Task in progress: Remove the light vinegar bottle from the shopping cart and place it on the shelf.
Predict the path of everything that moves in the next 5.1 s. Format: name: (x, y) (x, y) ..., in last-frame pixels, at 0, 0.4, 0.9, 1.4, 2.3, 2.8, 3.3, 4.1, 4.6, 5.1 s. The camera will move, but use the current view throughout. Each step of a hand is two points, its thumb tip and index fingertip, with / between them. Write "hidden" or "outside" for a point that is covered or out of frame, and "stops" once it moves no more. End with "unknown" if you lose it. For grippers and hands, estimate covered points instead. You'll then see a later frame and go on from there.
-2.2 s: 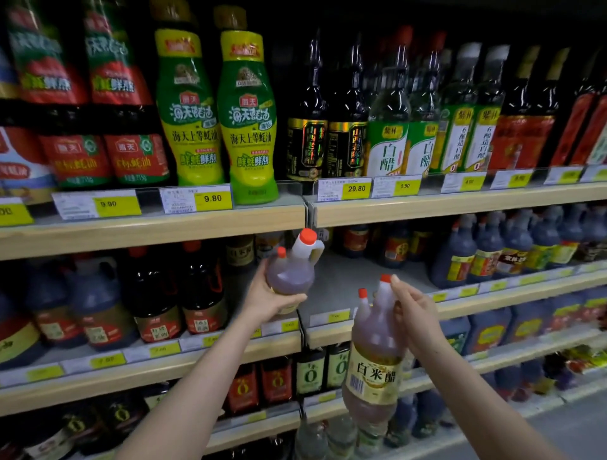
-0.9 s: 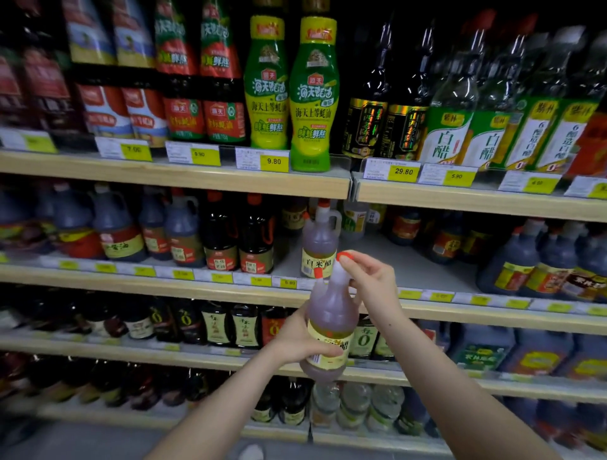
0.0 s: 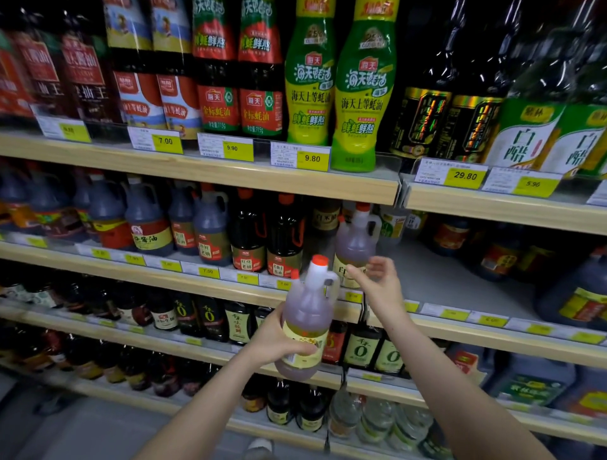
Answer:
white rice vinegar jug with pale yellow label: (355, 247) (343, 239) (331, 230) (329, 220) hidden hidden hidden hidden hidden hidden
white rice vinegar jug with pale yellow label: (306, 322) (260, 274) (258, 271) (326, 276) (318, 241) (323, 239) (323, 239) hidden hidden hidden
left hand: (314, 350)/(304, 312) (273, 298)/(262, 271) (271, 292)/(262, 268) (336, 307)/(324, 266) (291, 299)/(286, 274) (272, 323)/(266, 313) outside outside outside outside
right hand: (346, 266)/(363, 258) (326, 260)/(360, 247) (322, 242)/(350, 226) (315, 285)/(337, 248) (308, 245)/(337, 212) (304, 304)/(305, 291) outside/(166, 445) outside outside outside

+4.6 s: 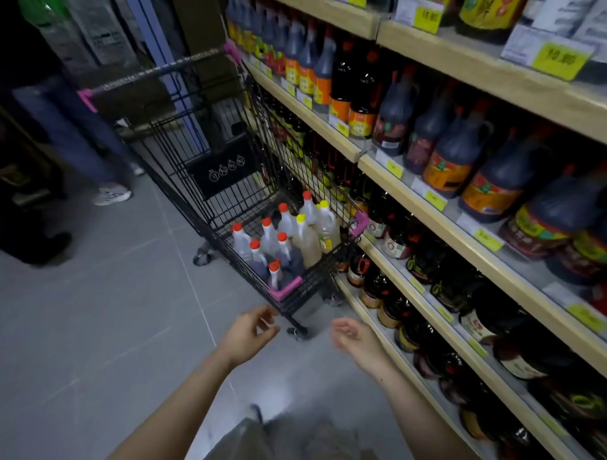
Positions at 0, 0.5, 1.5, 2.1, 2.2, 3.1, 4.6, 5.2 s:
clear vinegar jug with orange label: (310, 213) (310, 213) (304, 207) (267, 185) (262, 175) (253, 191) (239, 312) (369, 451)
clear vinegar jug with orange label: (287, 224) (287, 224) (287, 224) (287, 224) (289, 222) (305, 210) (220, 398) outside
left hand: (279, 327)/(276, 318) (227, 231)/(229, 230) (233, 185)/(236, 178) (242, 177)/(253, 168) (243, 171)/(260, 159) (250, 188)/(258, 182) (209, 327)/(260, 311) outside
right hand: (331, 333)/(329, 326) (276, 258)/(275, 251) (271, 202)/(280, 200) (265, 162)/(273, 158) (258, 145)/(265, 139) (302, 193)/(309, 197) (249, 405)/(247, 391) outside

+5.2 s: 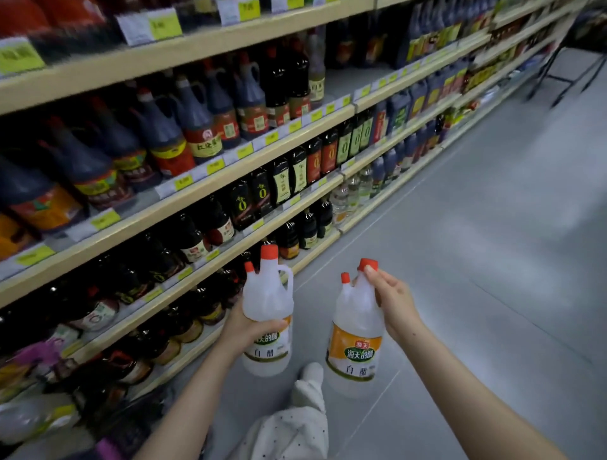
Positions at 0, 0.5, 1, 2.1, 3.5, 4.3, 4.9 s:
clear vinegar jug with orange label: (267, 318) (341, 186) (431, 133) (410, 62) (389, 33) (351, 55) (326, 58)
clear vinegar jug with orange label: (357, 332) (398, 220) (476, 151) (446, 83) (414, 63) (356, 78) (341, 81)
left hand: (286, 325)/(273, 285) (351, 202)/(340, 188) (436, 149)/(413, 139) (415, 79)/(389, 68) (418, 73)/(379, 72) (362, 89)/(345, 79) (349, 94)/(327, 81)
right hand: (363, 267)/(353, 273) (411, 171)/(402, 180) (477, 114)/(467, 124) (441, 55)/(438, 56) (408, 31)/(398, 39) (352, 76)/(349, 69) (323, 74)/(320, 67)

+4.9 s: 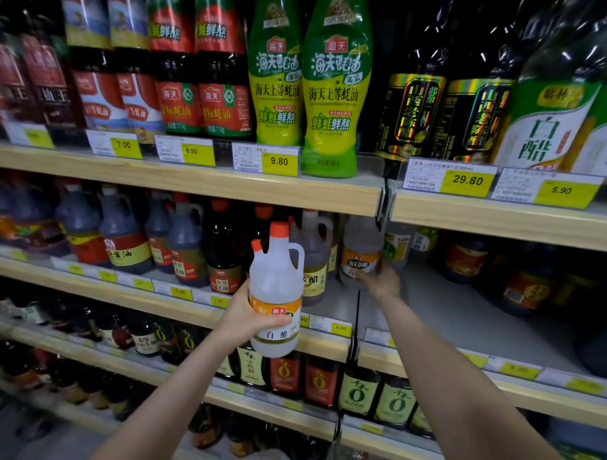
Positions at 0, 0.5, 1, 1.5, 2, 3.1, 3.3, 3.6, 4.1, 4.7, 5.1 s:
clear vinegar jug with orange label: (361, 250) (367, 237) hidden hidden hidden hidden hidden hidden hidden hidden hidden
clear vinegar jug with orange label: (276, 294) (339, 320) (357, 273) (352, 280) (352, 273) stops
left hand: (294, 323)/(276, 279) (357, 359)/(342, 307) (320, 337)/(311, 307) (313, 335)/(308, 307) (253, 410)/(250, 388) outside outside outside outside outside outside
right hand: (351, 268)/(372, 257) (334, 338)/(340, 292) (343, 292)/(364, 252) (338, 287)/(360, 253) (309, 393)/(311, 375) outside outside outside outside outside outside

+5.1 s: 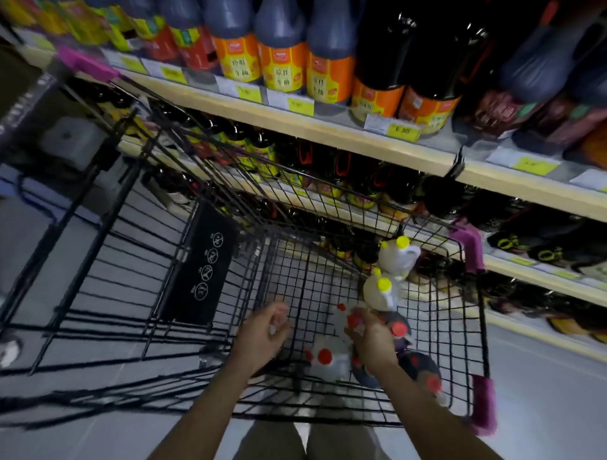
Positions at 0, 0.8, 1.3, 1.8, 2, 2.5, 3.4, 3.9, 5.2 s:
clear vinegar jug with green label: (348, 322) (282, 289) (259, 308) (267, 283) (304, 275) (532, 419) outside outside outside
clear vinegar jug with green label: (328, 359) (328, 359) (322, 359) (329, 333) (368, 331) outside outside outside outside
left hand: (289, 323)/(289, 310) (290, 321)/(292, 268) (266, 330)/(262, 292) (275, 308)/(276, 265) (312, 308)/(315, 258) outside/(571, 404) outside outside outside
right hand: (349, 327)/(352, 308) (285, 261)/(288, 244) (316, 366)/(319, 340) (348, 325)/(359, 321) (426, 319)/(436, 318) outside outside outside unknown

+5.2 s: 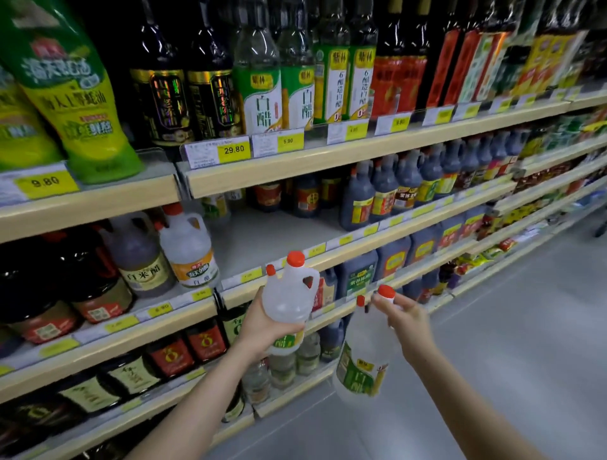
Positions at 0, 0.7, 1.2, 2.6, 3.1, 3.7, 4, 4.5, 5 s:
clear vinegar jug with green label: (287, 304) (256, 224) (256, 223) (227, 213) (236, 206) hidden hidden hidden hidden
clear vinegar jug with green label: (365, 351) (346, 294) (328, 284) (174, 285) (249, 274) (233, 229) stops
left hand: (309, 324)/(288, 288) (278, 238)/(245, 218) (272, 234)/(247, 215) (198, 294)/(170, 275) (268, 291)/(248, 260) (210, 298)/(193, 289) (209, 297)/(192, 291) (219, 287)/(212, 282) (166, 445)/(154, 451)
right hand: (373, 294)/(373, 298) (346, 250)/(345, 255) (324, 240)/(323, 246) (221, 236)/(234, 214) (245, 292)/(246, 256) (222, 241)/(237, 214) (220, 240)/(235, 213) (261, 246)/(261, 242) (205, 390)/(201, 390)

